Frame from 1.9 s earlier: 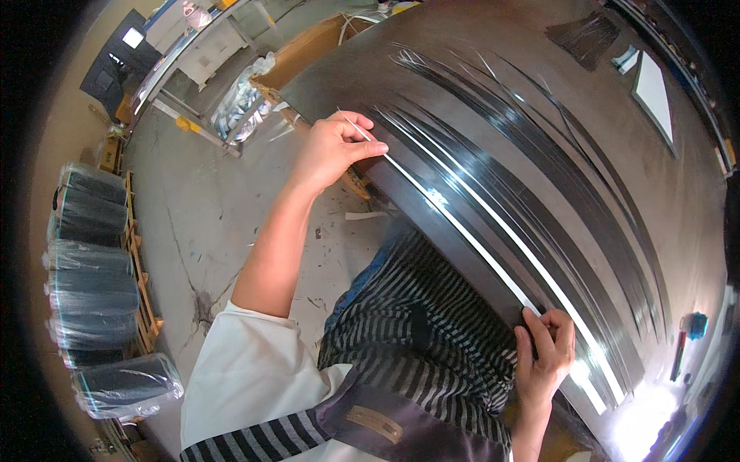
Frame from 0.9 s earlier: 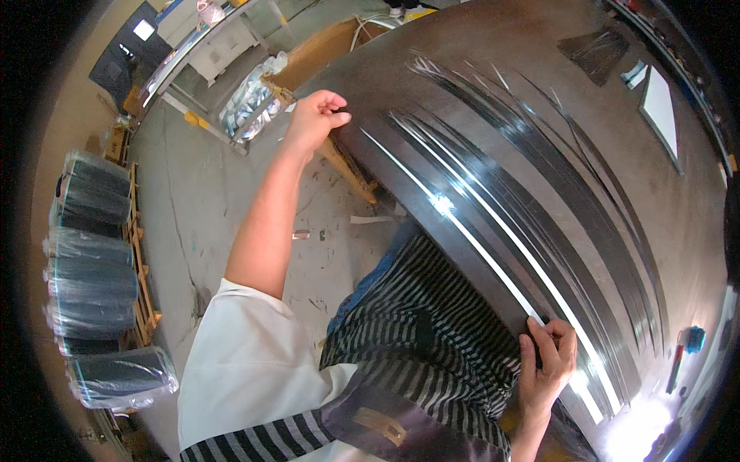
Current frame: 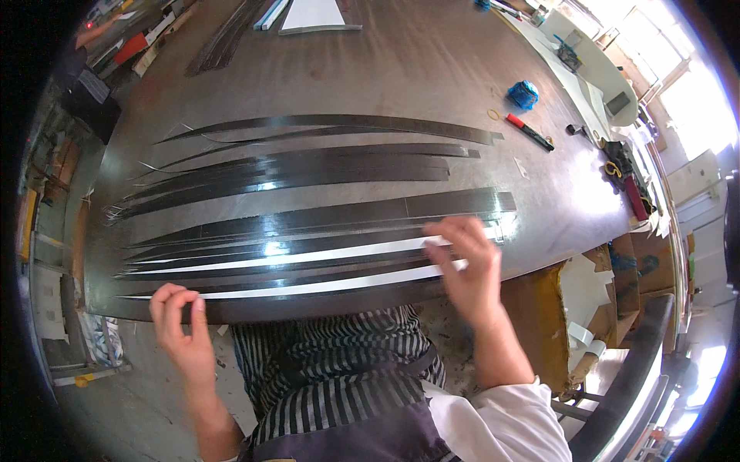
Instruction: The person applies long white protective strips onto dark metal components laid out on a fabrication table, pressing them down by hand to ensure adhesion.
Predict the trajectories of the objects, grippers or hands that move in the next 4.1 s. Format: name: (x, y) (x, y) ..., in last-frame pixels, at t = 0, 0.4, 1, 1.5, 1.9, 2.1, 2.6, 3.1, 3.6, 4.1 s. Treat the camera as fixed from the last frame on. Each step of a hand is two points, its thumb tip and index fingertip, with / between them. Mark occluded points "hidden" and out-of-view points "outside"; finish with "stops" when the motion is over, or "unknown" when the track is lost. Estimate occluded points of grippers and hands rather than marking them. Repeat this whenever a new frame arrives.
wide tapered black strip: (324, 215) (324, 215) (324, 215) (324, 215) (323, 211) (326, 210) (311, 216) (249, 255) (301, 291) (316, 291)
long tapered white-backed strip: hidden hidden hidden hidden hidden hidden hidden hidden (279, 157) (298, 156)
left hand: (197, 302)/(191, 300) (238, 316)/(232, 314) (267, 311)/(262, 306) (268, 301)/(262, 295) (284, 252)/(281, 232) (292, 246)/(287, 225) (280, 279)/(337, 282) (114, 273)/(111, 252) (156, 299)/(123, 297) (255, 288)/(236, 275)
right hand: (428, 245)/(430, 230) (503, 194)/(506, 185) (503, 205)/(503, 189) (507, 204)/(503, 187) (506, 200)/(506, 192) (512, 198)/(509, 190) (614, 200)/(611, 171) (523, 245)/(529, 225) (487, 259)/(489, 255) (464, 170)/(464, 166)

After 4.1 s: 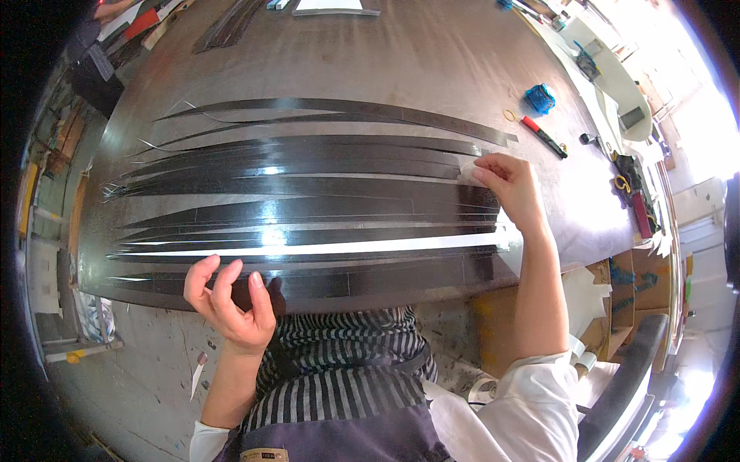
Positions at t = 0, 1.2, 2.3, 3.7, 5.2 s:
long tapered white-backed strip: (306, 141) (335, 273) (326, 287) (258, 288) (231, 278)
left hand: (251, 277)/(233, 262) (184, 265)/(195, 239) (211, 285)/(208, 285) (233, 291)/(225, 288) (143, 276)/(117, 268)
right hand: (477, 171)/(477, 167) (541, 267)/(536, 259) (491, 269)/(497, 267) (503, 264)/(518, 264) (309, 301)/(296, 283)

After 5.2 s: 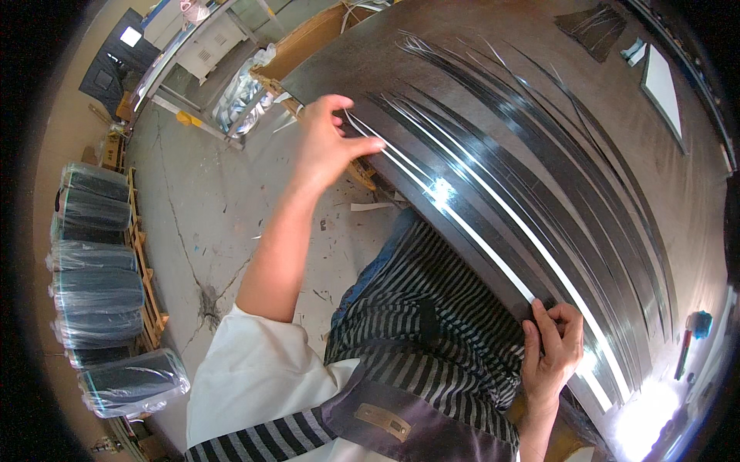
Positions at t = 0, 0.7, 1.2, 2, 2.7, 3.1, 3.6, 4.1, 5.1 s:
long tapered white-backed strip: (474, 237) (525, 305) (525, 305) (525, 305) (525, 305) (525, 305) (525, 305) hidden hidden
wide tapered black strip: (538, 173) (538, 173) (538, 173) (573, 224) (573, 235) (559, 204) (531, 183) (467, 262) (471, 262)
long tapered white-backed strip: hidden hidden hidden hidden hidden hidden hidden (583, 162) (587, 192)
left hand: (376, 142)/(348, 106) (437, 200)/(428, 197) (492, 276)/(497, 271) (531, 316)/(538, 308) (619, 342)/(621, 343) (634, 337)/(634, 338) (450, 62)/(459, 52) (396, 146)/(339, 104) (514, 262)/(526, 247)
right hand: (526, 324)/(537, 305) (531, 340)/(552, 315) (645, 366)/(653, 359) (655, 380)/(664, 372) (667, 380)/(663, 384) (664, 389)/(660, 391) (653, 393)/(651, 391) (598, 404)/(606, 401) (658, 320)/(660, 324)

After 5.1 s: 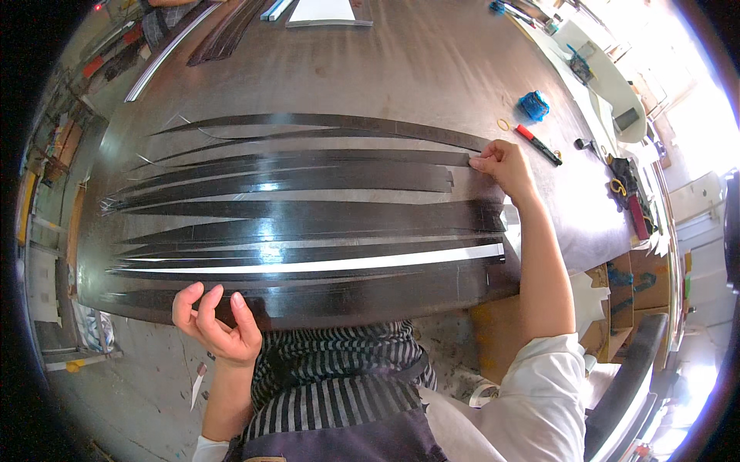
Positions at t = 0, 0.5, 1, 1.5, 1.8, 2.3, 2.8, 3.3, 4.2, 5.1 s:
long tapered white-backed strip: (306, 155) (298, 160) (299, 264) (316, 295) (317, 297) (321, 300) (300, 301) (252, 303) (246, 304) (192, 308)
left hand: (229, 297)/(212, 286) (232, 304)/(222, 296) (273, 304)/(285, 248) (201, 301)/(205, 297) (216, 298)/(214, 301) (220, 301)/(216, 303) (225, 303)/(218, 300) (237, 305)/(231, 301) (247, 303)/(234, 301) (143, 298)/(140, 297)
right hand: (474, 162)/(483, 162) (498, 188)/(493, 183) (521, 308)/(512, 302) (495, 285)/(494, 275) (485, 281)/(490, 274) (485, 280)/(490, 276) (488, 279)/(493, 272) (494, 274)/(498, 272) (295, 329)/(277, 306) (304, 321)/(290, 305)

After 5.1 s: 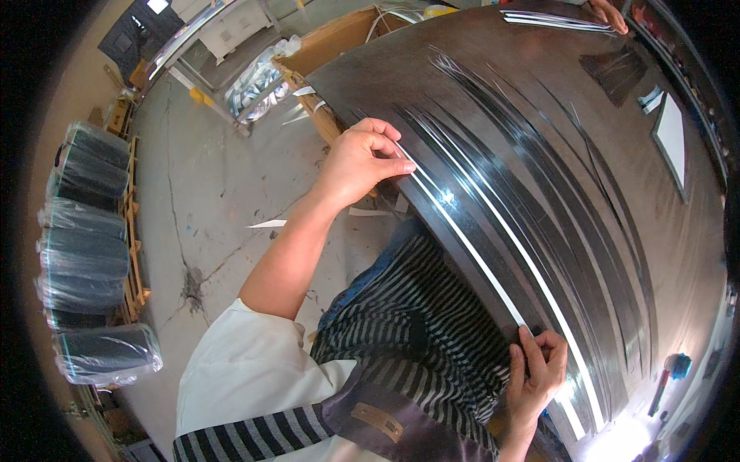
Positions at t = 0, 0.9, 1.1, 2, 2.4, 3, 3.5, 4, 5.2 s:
long tapered white-backed strip: (469, 247) (503, 282) stops
left hand: (409, 167)/(404, 161) (351, 105)/(356, 93) (465, 297)/(485, 299) (400, 447)/(424, 444) outside outside outside (430, 395)/(433, 386) (451, 240)/(469, 223)
right hand: (513, 349)/(524, 331) (514, 344)/(526, 330) (514, 341)/(528, 326) (522, 327)/(531, 317) (517, 331)/(528, 321) (505, 335)/(520, 319) (506, 339)/(520, 321) (513, 339)/(528, 327) (547, 396)/(569, 380)

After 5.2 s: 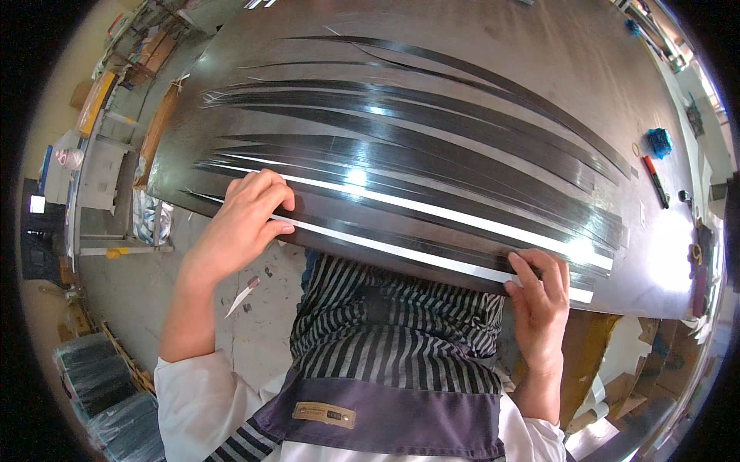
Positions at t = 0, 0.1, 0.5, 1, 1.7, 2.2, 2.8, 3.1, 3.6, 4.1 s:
wide tapered black strip: (379, 237) (380, 238) (378, 246) (365, 241) hidden hidden hidden hidden hidden hidden
long tapered white-backed strip: (377, 246) (378, 246) (376, 254) (364, 248) (388, 210) (390, 212) (389, 222) (386, 235) stops
stack of black and white strips: (391, 200) (391, 200) (391, 200) (391, 200) (391, 200) (391, 203) (388, 213) (385, 226) (382, 230) (385, 234)
left hand: (287, 231)/(285, 208) (287, 232)/(286, 209) (286, 235)/(287, 215) (288, 241)/(297, 213) (280, 191)/(297, 170) (323, 215)/(329, 172) (325, 220)/(327, 191) (320, 228)/(325, 202) (321, 231)/(327, 212) (324, 237)/(338, 218)
right hand: (508, 288)/(515, 260) (506, 289)/(511, 259) (503, 288)/(511, 268) (503, 295)/(505, 260) (549, 271)/(549, 244) (523, 264)/(538, 225) (528, 275)/(535, 239) (526, 281)/(534, 245) (523, 283)/(530, 249) (524, 290)/(528, 255)

